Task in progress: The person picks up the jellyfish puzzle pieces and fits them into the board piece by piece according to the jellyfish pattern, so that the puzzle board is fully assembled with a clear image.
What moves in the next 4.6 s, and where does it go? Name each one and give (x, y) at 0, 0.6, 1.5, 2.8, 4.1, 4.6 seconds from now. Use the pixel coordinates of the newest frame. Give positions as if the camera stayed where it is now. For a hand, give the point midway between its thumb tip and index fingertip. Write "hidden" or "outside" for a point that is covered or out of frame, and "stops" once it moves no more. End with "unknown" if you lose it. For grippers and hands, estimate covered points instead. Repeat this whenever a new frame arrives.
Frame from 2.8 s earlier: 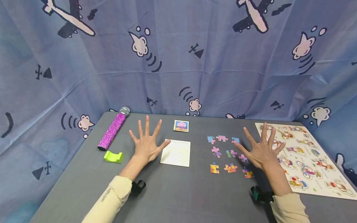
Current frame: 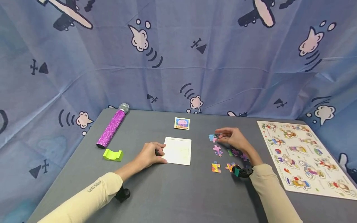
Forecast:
blue and pink corner puzzle piece: (213, 138) (213, 138) (212, 138) (207, 142) (186, 143) (180, 144)
right hand: (222, 136) (223, 137) (221, 137) (218, 140) (196, 142) (190, 143)

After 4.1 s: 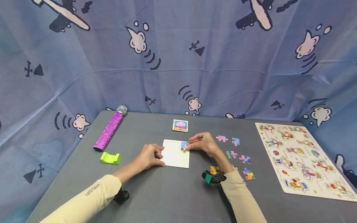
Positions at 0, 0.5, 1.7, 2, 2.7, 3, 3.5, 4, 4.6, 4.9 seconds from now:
blue and pink corner puzzle piece: (185, 146) (179, 146) (170, 146) stops
right hand: (194, 144) (188, 145) (180, 145) (179, 145) (178, 144) (178, 144) (183, 142) (197, 138) (217, 136) (226, 136)

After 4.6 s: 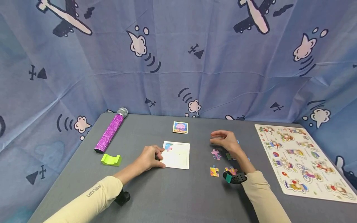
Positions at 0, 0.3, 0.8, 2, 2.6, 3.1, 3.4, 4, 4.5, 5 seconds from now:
pink jellyfish-head puzzle piece: (221, 140) (221, 140) (221, 140) (215, 140) (208, 142) (198, 143) (194, 144) (181, 146) (176, 146) (174, 146)
right hand: (217, 137) (226, 137) (230, 139) (225, 139) (218, 141) (209, 143) (204, 144) (191, 145) (185, 145) (184, 146)

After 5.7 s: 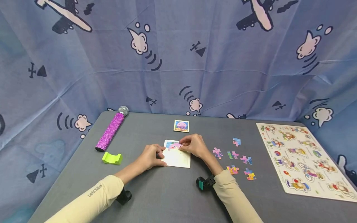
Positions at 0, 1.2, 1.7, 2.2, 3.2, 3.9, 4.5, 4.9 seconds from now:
right hand: (186, 146) (186, 146) (185, 145) (187, 143) (199, 137) (200, 136) (212, 136) (222, 136)

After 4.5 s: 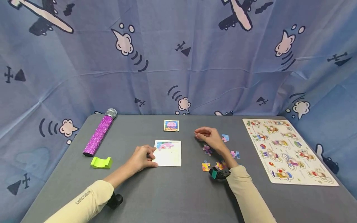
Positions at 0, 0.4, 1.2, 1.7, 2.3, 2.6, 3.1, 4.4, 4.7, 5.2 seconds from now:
blue and pink corner puzzle piece: (225, 138) (225, 138) (225, 138) (225, 138) (227, 138) (228, 139) (227, 141) (219, 141) (216, 141) (207, 141)
right hand: (202, 133) (211, 133) (232, 136) (233, 137) (235, 137) (236, 138) (236, 140) (228, 141) (224, 141) (216, 141)

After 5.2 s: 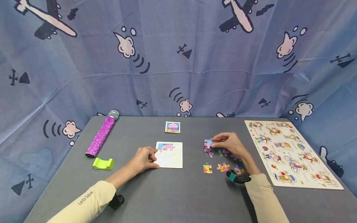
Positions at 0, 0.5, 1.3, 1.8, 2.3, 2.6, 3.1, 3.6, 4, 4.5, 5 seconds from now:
blue and pink corner puzzle piece: (209, 143) (201, 143) (189, 143) (182, 144) (177, 146) stops
right hand: (218, 143) (210, 143) (198, 142) (192, 143) (185, 145) (185, 146) (184, 146) (184, 147) (184, 147) (185, 145) (196, 139)

